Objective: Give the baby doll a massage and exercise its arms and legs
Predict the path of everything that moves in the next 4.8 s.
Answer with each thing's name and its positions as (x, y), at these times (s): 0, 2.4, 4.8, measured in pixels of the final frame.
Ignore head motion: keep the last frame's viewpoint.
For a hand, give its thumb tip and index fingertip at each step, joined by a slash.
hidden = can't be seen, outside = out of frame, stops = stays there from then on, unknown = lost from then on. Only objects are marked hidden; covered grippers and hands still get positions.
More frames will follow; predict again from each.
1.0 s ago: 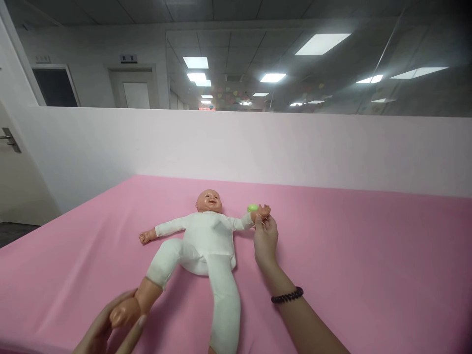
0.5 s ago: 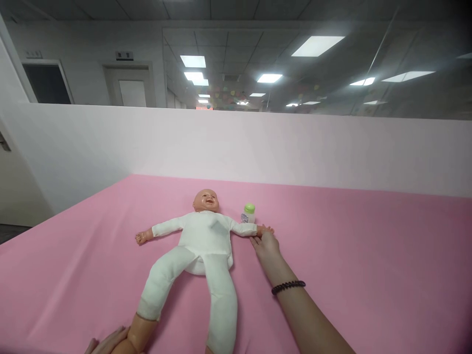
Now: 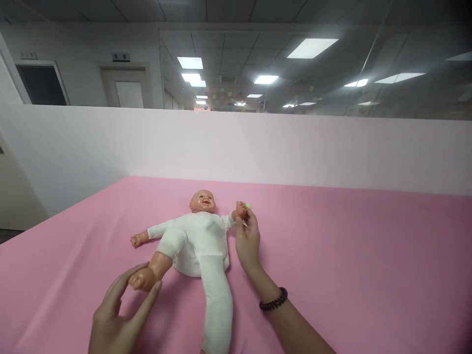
left hand: (157, 285)/(144, 272) (170, 271)/(160, 259) (149, 243)/(145, 233)
right hand: (239, 216)/(243, 205) (220, 227)/(216, 213) unknown

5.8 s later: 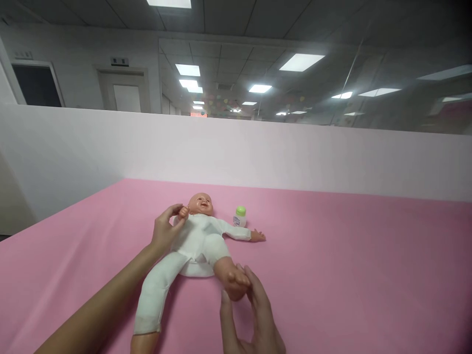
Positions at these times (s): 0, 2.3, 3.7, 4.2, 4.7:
left hand: (185, 216)/(183, 207) (180, 226)/(177, 215) (154, 218)/(151, 219) (156, 214)/(150, 213) (185, 231)/(189, 221)

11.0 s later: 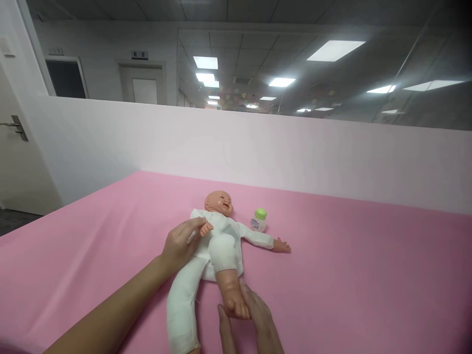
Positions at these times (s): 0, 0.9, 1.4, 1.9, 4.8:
left hand: (200, 232)/(205, 222) (171, 206)/(161, 200) (163, 217)/(160, 216) (188, 217)/(182, 204) (168, 216)/(148, 209)

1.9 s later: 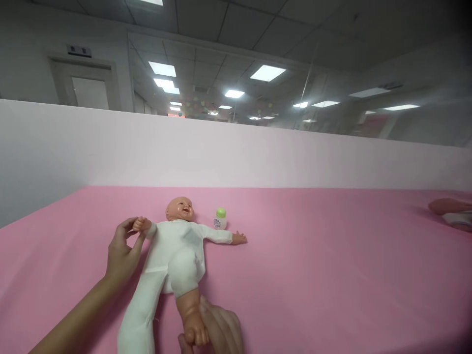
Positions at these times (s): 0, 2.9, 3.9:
left hand: (145, 232)/(138, 218) (123, 235)/(95, 232) (184, 219)/(171, 203)
right hand: (194, 325)/(201, 306) (274, 256)/(243, 249) (207, 240)/(203, 237)

